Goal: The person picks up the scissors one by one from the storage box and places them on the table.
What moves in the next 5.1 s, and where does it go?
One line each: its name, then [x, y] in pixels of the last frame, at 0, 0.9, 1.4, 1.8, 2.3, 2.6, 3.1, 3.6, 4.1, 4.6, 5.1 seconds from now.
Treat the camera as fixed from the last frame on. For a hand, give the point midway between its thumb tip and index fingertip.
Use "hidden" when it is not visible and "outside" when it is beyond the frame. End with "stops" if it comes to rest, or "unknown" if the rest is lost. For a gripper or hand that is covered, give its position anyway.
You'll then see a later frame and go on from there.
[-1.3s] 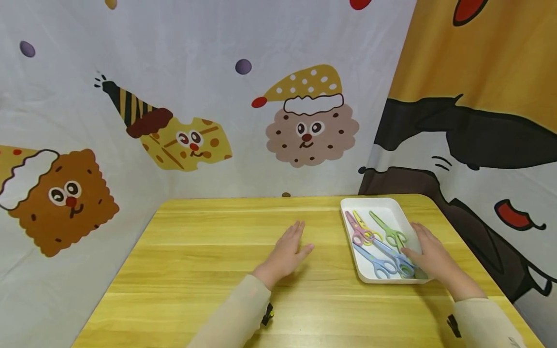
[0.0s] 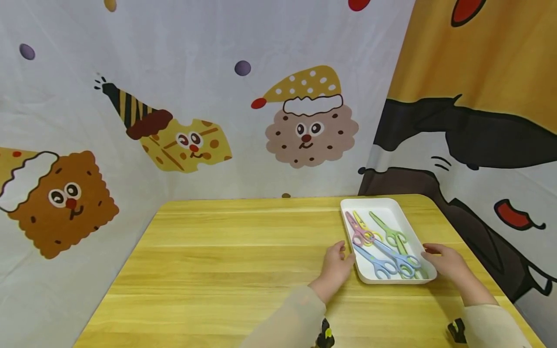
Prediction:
white plastic tray: [385, 239] [385, 240] [385, 240] [382, 240] [376, 240] [371, 240] [363, 240] [354, 240] [348, 240] [342, 240] [336, 240]
blue scissors: [394, 256] [394, 256] [394, 256] [391, 256] [384, 256] [380, 256] [371, 255] [362, 255] [355, 255] [349, 255] [343, 254]
blue scissors: [375, 262] [375, 262] [375, 262] [372, 262] [366, 261] [362, 261] [352, 261] [343, 261] [336, 261] [330, 261] [324, 261]
left hand: [352, 248] [356, 251] [356, 251] [353, 251] [346, 252] [341, 252] [332, 252] [323, 252] [316, 252] [310, 253] [305, 253]
right hand: [428, 249] [428, 251] [428, 252] [425, 252] [419, 252] [414, 253] [404, 253] [395, 253] [386, 253] [380, 252] [373, 251]

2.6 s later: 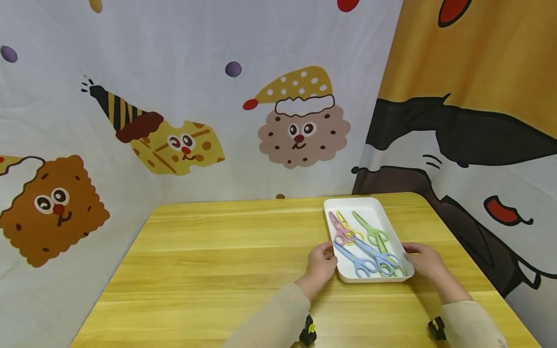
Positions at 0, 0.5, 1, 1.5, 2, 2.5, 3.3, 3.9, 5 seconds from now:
white plastic tray: [366, 239] [357, 239] [348, 239] [342, 240] [336, 240] [330, 240] [323, 240] [316, 240] [306, 241]
blue scissors: [374, 254] [365, 254] [356, 254] [349, 254] [344, 254] [337, 254] [330, 255] [323, 255] [313, 256]
blue scissors: [356, 260] [346, 260] [338, 261] [331, 261] [325, 261] [319, 261] [311, 262] [305, 262] [294, 262]
left hand: [336, 252] [327, 252] [318, 252] [311, 252] [305, 254] [300, 253] [291, 254] [285, 254] [273, 254]
right hand: [407, 251] [397, 251] [388, 252] [380, 251] [374, 251] [368, 250] [358, 251] [352, 252] [341, 253]

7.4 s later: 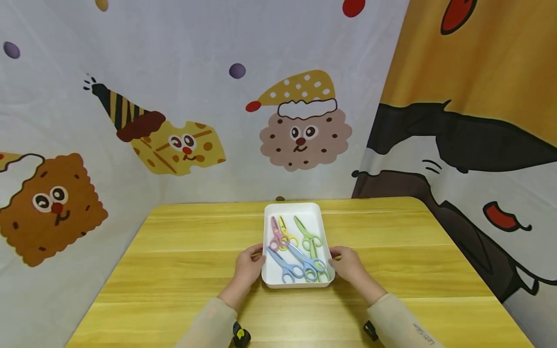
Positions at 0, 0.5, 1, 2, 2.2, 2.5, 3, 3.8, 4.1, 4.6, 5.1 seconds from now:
right hand: [331, 258] [331, 258] [322, 249] [300, 264] [301, 266] [305, 272] [309, 274] [308, 271] [308, 271] [313, 273] [312, 267]

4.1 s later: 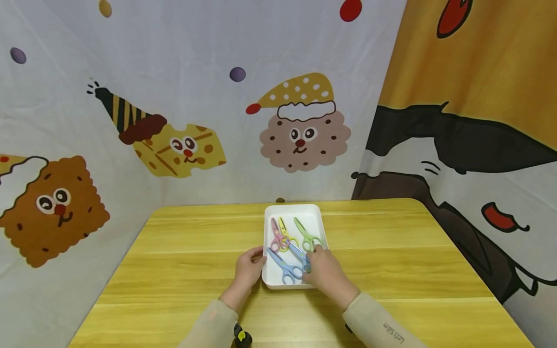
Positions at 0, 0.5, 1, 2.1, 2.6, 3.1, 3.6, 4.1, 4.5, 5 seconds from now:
blue scissors: [302, 257] [304, 256] [305, 252] [314, 240] [320, 236] [328, 230] [336, 225] [340, 224] [341, 227] [342, 231]
right hand: [308, 272] [313, 274] [312, 268] [320, 252] [325, 247] [333, 239] [340, 234] [344, 233] [346, 237] [348, 243]

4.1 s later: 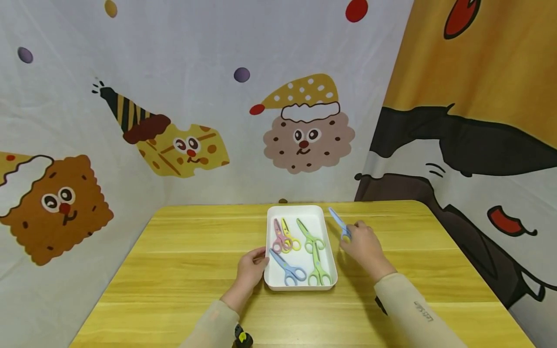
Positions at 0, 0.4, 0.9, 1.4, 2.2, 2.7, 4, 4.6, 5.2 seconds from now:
right hand: [347, 235] [349, 239] [351, 245] [350, 247] [351, 249] [350, 248] [348, 247] [348, 240] [332, 232]

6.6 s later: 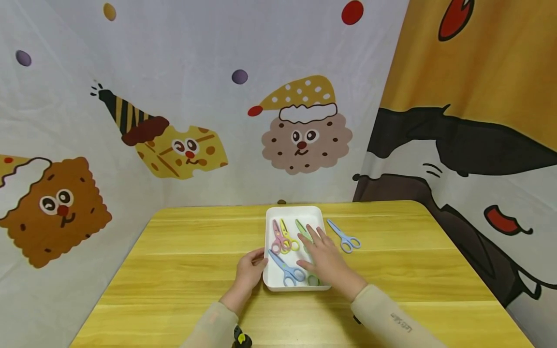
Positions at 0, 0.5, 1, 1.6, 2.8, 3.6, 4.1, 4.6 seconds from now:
right hand: [299, 249] [292, 257] [284, 262] [284, 272] [287, 281] [293, 277] stops

